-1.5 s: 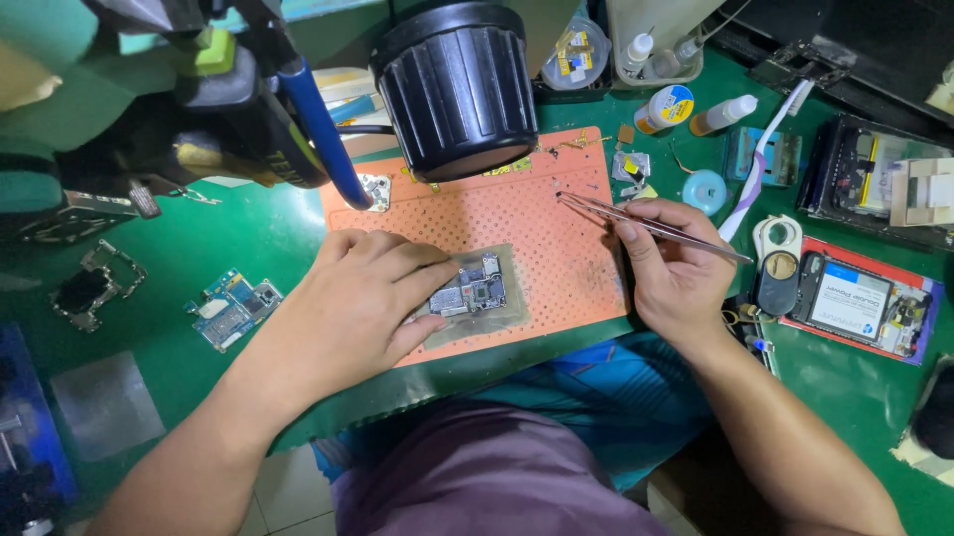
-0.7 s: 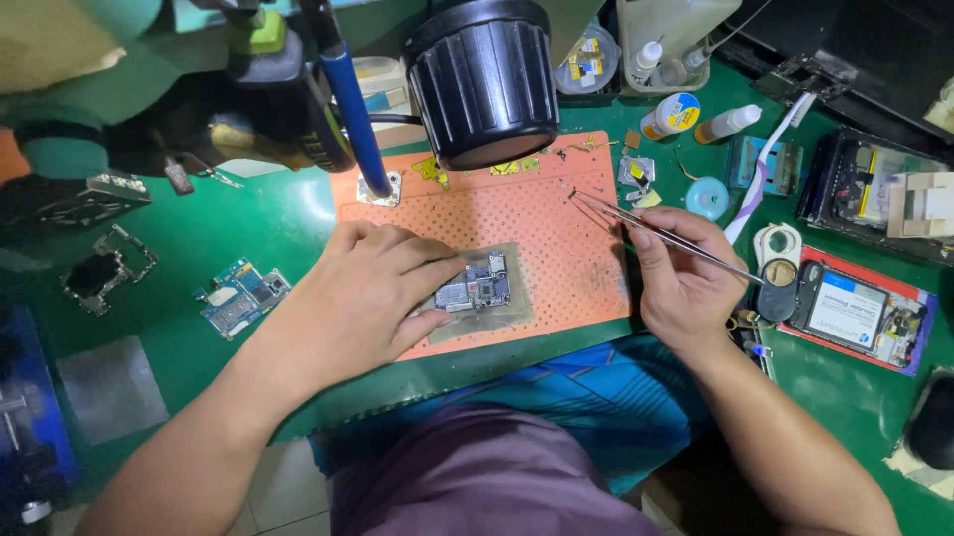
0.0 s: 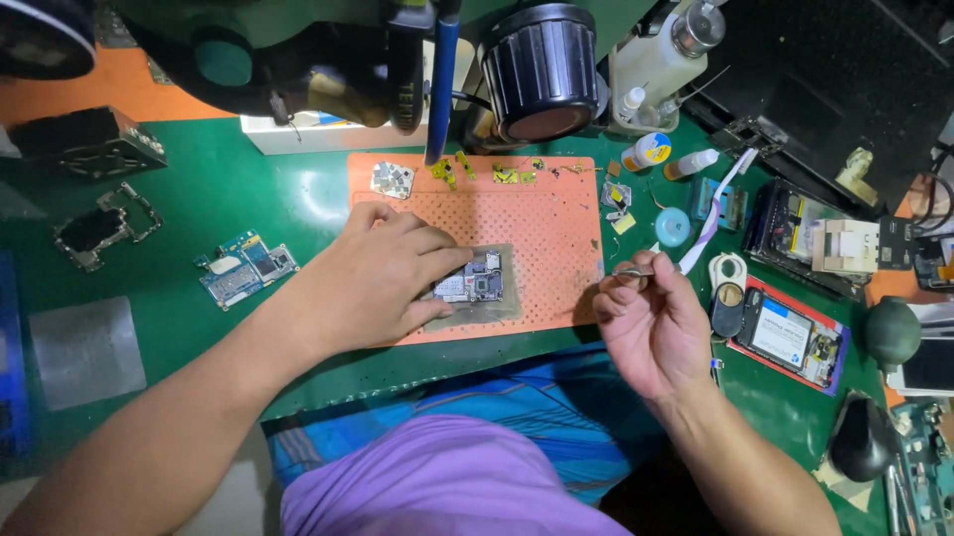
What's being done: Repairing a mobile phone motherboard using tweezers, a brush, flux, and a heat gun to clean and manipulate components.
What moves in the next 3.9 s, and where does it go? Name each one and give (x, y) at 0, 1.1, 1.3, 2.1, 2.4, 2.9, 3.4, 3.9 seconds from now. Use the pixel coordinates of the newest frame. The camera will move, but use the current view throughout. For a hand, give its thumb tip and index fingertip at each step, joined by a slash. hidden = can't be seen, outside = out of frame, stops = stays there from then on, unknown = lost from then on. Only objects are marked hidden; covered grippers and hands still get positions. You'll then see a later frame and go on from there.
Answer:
metal tweezers: (635, 271) (591, 338) (595, 329) (559, 353) (561, 352) (560, 351) (551, 395) (645, 423)
phone motherboard with silver shields: (462, 280) (441, 258) (438, 253) (442, 258) (443, 258) (444, 260) (431, 261) (431, 261)
left hand: (449, 311)/(471, 256) (468, 274)/(475, 285) (469, 278)/(479, 282) (456, 293)/(444, 317) (458, 295)/(443, 317) (453, 296)/(434, 324) (474, 359)/(441, 350) (477, 401)/(472, 366)
right hand: (660, 260)/(644, 264) (568, 331)/(568, 319) (574, 325)/(575, 313) (540, 356)/(535, 337) (540, 355)/(536, 336) (538, 356)/(536, 336) (543, 408)/(529, 389) (598, 419)/(580, 399)

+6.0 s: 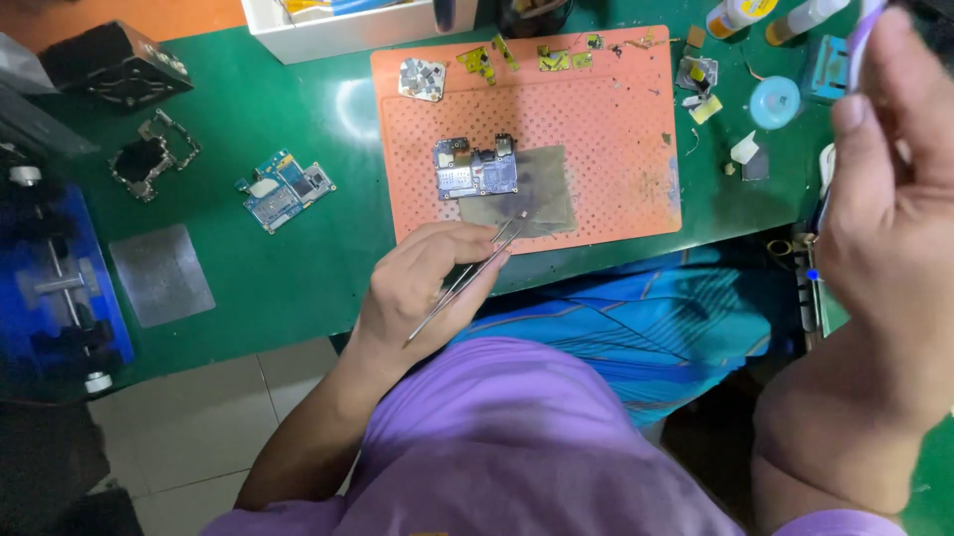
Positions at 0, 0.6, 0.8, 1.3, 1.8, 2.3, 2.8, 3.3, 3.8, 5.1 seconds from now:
metal tweezers: (462, 281) (459, 280) (461, 280) (486, 272) (490, 268) (486, 269) (487, 268) (486, 266) (485, 265) (476, 274)
purple and white toothbrush: hidden (695, 222) (672, 255) (623, 274) (614, 264) (638, 257) (624, 259) (624, 263) (623, 263) (669, 267)
tiny chip component: (525, 214) (520, 209) (521, 209) (544, 207) (542, 202) (541, 198) (540, 195) (541, 194) (541, 195) (538, 208)
left hand: (504, 259)/(487, 256) (497, 256)/(485, 256) (499, 256)/(487, 256) (518, 250)/(516, 247) (520, 242)/(515, 244) (515, 242)/(505, 248) (521, 242)/(506, 241) (519, 240)/(508, 243) (515, 239)/(510, 243) (512, 247)/(507, 247)

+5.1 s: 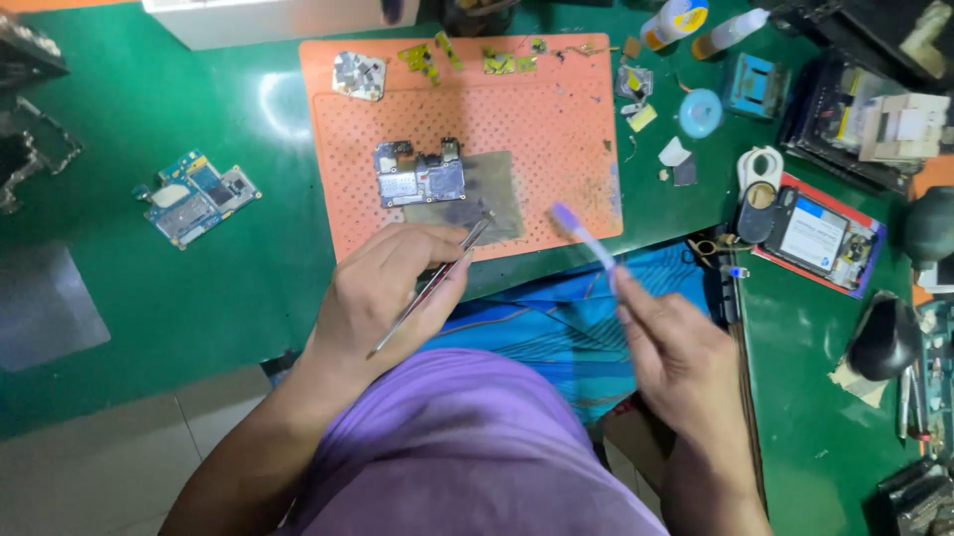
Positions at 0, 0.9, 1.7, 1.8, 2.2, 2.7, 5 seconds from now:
metal tweezers: (428, 287) (513, 362) (714, 329) (709, 324) (614, 302) (662, 288) hidden
phone motherboard with silver shields: (420, 176) (420, 176) (420, 176) (420, 176) (438, 175) (433, 183) (439, 160)
purple and white toothbrush: (613, 271) (753, 122) stops
left hand: (465, 258)/(460, 258) (506, 324)/(515, 327) (416, 311)/(417, 309) (414, 292)/(417, 289) (454, 207)/(456, 140) (443, 210)/(444, 141) (548, 327)/(585, 230)
right hand: (634, 311)/(629, 272) (546, 385)/(565, 319) (692, 335)/(684, 312) (685, 330)/(684, 307) (592, 296)/(601, 271) (663, 292)/(630, 268) (862, 383)/(863, 366)

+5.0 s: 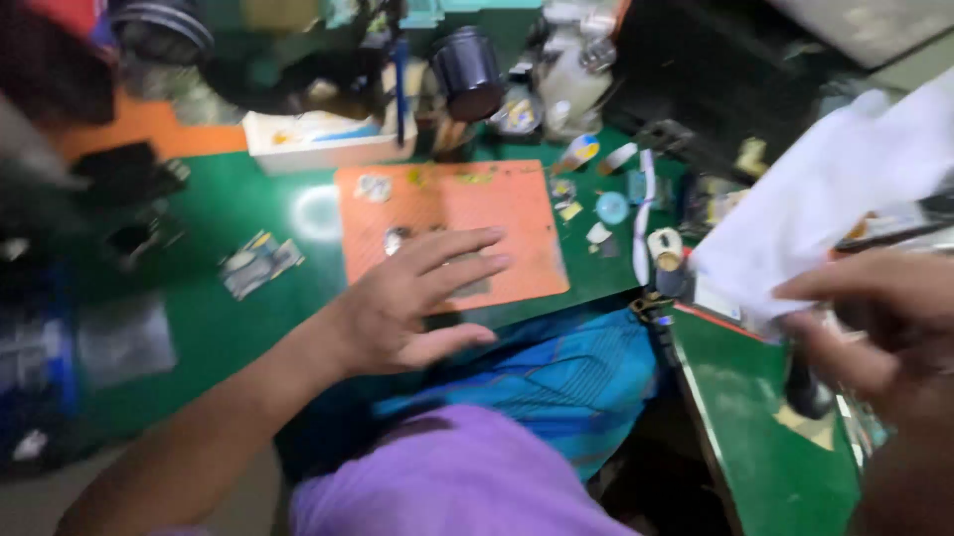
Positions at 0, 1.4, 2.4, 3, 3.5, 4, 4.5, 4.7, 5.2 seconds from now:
metal tweezers: hidden (594, 366) (537, 324) (537, 320) (532, 316) (536, 316) (507, 342) (489, 335) (494, 337)
white tissue wipe: (805, 201) (457, 308) (437, 310) (441, 330) (406, 347) (395, 340) (409, 335) (413, 331) (420, 338)
tiny chip component: hidden hidden (471, 268) (471, 268) (473, 269) (472, 271) (429, 304) (422, 298) (416, 298)
left hand: (489, 343)/(501, 267) (460, 306)/(469, 279) (435, 301)/(456, 269) (447, 302)/(455, 290) (413, 311)/(409, 294) (375, 299)/(362, 292) (387, 327)/(403, 308) (392, 315)/(401, 286) (392, 330)/(416, 305)
right hand: (692, 356)/(688, 342) (575, 357)/(546, 347) (507, 318)/(512, 314) (510, 313)/(516, 308) (507, 309)/(509, 302) (511, 307)/(517, 306) (479, 339)/(480, 335) (465, 333)/(461, 329) (464, 334)/(460, 328)

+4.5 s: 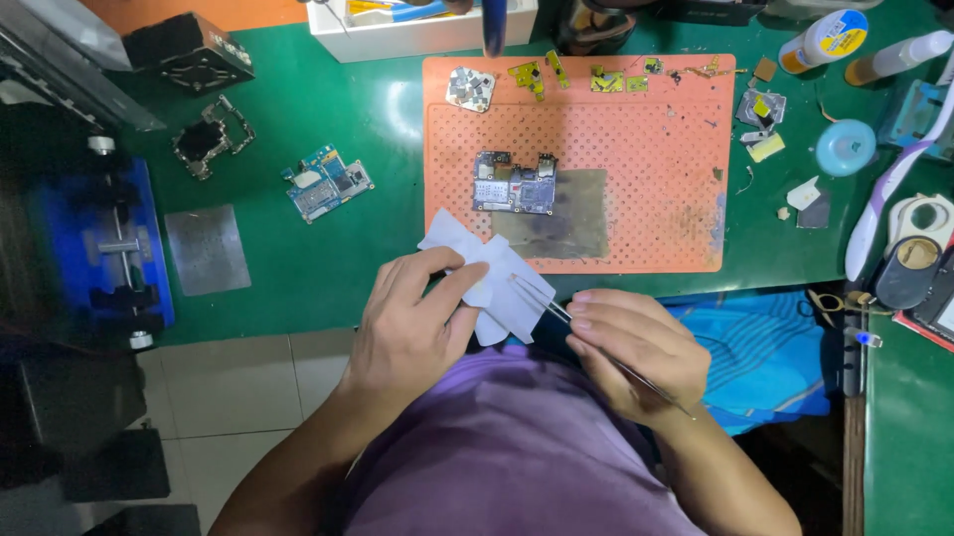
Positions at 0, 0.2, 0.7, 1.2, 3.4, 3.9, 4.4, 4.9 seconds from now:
metal tweezers: (605, 348) (583, 333) (589, 334) (632, 335) outside (883, 293) (677, 258) (690, 252)
white tissue wipe: (492, 283) (495, 284) (503, 291) (493, 284) (288, 252) (246, 220) stops
folding magnifier loupe: (915, 253) (915, 253) (915, 253) (915, 253) (915, 253) (796, 279) (617, 252) (621, 250)
tiny chip component: (513, 277) (505, 267) (499, 268) (492, 269) (572, 236) stops
left hand: (463, 284)/(483, 268) (468, 276)/(481, 247) (466, 293)/(499, 267) (439, 268)/(459, 227) (420, 292)/(393, 198) (599, 285)/(613, 239) (590, 243)/(598, 215) (595, 238)/(600, 205)
right hand: (569, 333)/(571, 329) (552, 323)/(549, 316) (551, 321)/(548, 313) (595, 331)/(599, 320) (911, 296)/outside (766, 304)/(793, 287) (606, 285)/(635, 274) (613, 281)/(644, 271)

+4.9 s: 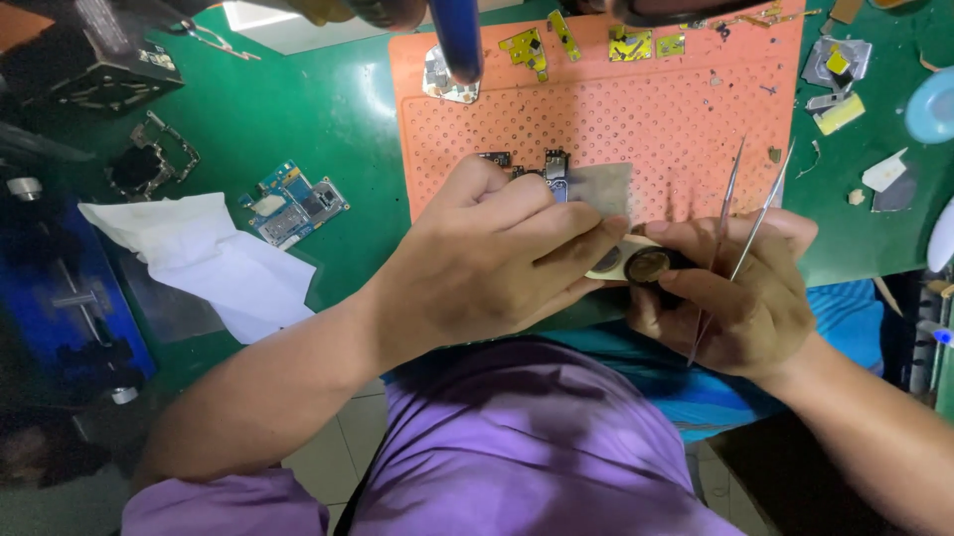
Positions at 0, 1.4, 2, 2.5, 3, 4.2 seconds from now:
metal tweezers: (730, 253) (761, 320) (729, 284) (725, 289) (720, 301) (718, 312)
folding magnifier loupe: (645, 264) (490, 193) (497, 179) (499, 174) (501, 179) (395, 315)
left hand: (612, 253)/(617, 214) (535, 242)/(505, 183) (517, 196)/(503, 150) (521, 192)/(505, 143) (524, 212)/(503, 153) (441, 306)/(418, 251)
right hand: (635, 287)/(673, 279) (761, 339)/(711, 282) (681, 284)/(692, 256) (675, 285)/(684, 264) (669, 296)/(680, 276) (672, 302)/(681, 285)

